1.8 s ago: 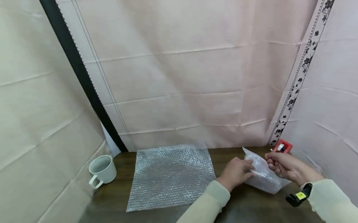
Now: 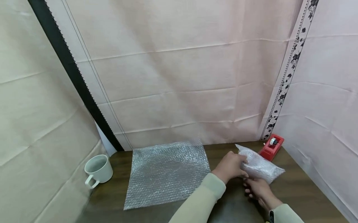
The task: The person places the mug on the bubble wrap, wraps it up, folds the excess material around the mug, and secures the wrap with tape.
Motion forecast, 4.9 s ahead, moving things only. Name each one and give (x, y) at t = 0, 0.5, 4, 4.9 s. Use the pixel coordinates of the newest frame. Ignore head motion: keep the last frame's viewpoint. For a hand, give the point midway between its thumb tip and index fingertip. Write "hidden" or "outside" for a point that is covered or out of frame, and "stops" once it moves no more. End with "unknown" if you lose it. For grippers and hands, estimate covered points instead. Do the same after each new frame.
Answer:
bubble-wrapped mug bundle: (259, 166) (258, 167) (255, 170) (251, 173)
left hand: (247, 170) (245, 167) (240, 169) (237, 173)
right hand: (240, 182) (269, 151) unknown

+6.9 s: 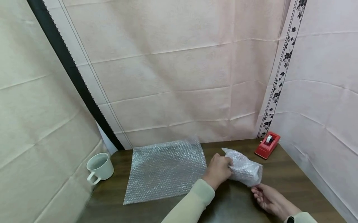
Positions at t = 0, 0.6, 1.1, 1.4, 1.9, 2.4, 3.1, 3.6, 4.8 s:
left hand: (231, 169) (232, 169) (231, 167) (230, 166) (234, 164) (238, 163) (235, 158) (238, 159) (240, 165)
right hand: (253, 185) (242, 189) unknown

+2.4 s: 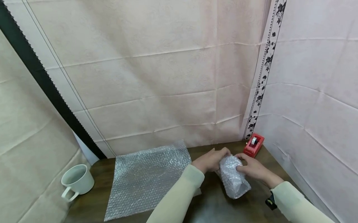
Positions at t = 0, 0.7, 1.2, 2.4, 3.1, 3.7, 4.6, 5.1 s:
bubble-wrapped mug bundle: (233, 177) (233, 177) (233, 178) (234, 178) (237, 181) (238, 171) (241, 177) (242, 177)
left hand: (225, 166) (222, 162) (225, 162) (227, 169) (230, 170) (229, 168) (229, 171) (232, 173)
right hand: (234, 162) (234, 163) (235, 162) (250, 148) (236, 158) (225, 181) (223, 185) (221, 190)

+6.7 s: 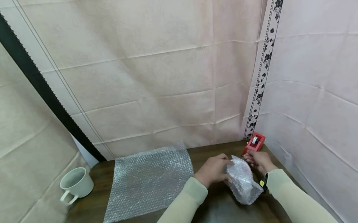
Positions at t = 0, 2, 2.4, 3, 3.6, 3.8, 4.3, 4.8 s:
left hand: (232, 173) (229, 173) (230, 173) (230, 174) (231, 174) (231, 175) (231, 176) (195, 172)
right hand: (245, 152) (245, 168) unknown

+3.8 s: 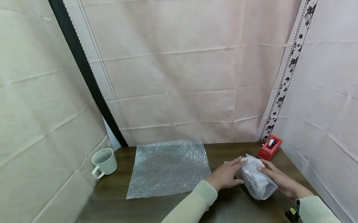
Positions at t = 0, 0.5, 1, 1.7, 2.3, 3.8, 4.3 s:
bubble-wrapped mug bundle: (257, 178) (257, 177) (252, 175) (244, 172) (239, 169) (204, 154) (205, 154)
square bubble wrap sheet: (170, 168) (170, 168) (170, 168) (175, 171) (176, 184) (176, 198) (178, 197)
left hand: (246, 171) (245, 172) (211, 164) (151, 178) (149, 190) (142, 212) (170, 171)

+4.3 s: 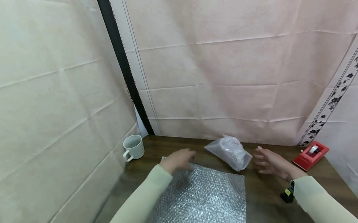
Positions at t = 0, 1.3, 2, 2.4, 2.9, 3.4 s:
bubble-wrapped mug bundle: (232, 153) (232, 155) (196, 148) (182, 144) (176, 141) (175, 140)
left hand: (193, 166) (231, 151) (195, 143) (180, 140) (174, 137) (173, 136)
right hand: (256, 149) (249, 179) (243, 181) (242, 184) (242, 185) (242, 187)

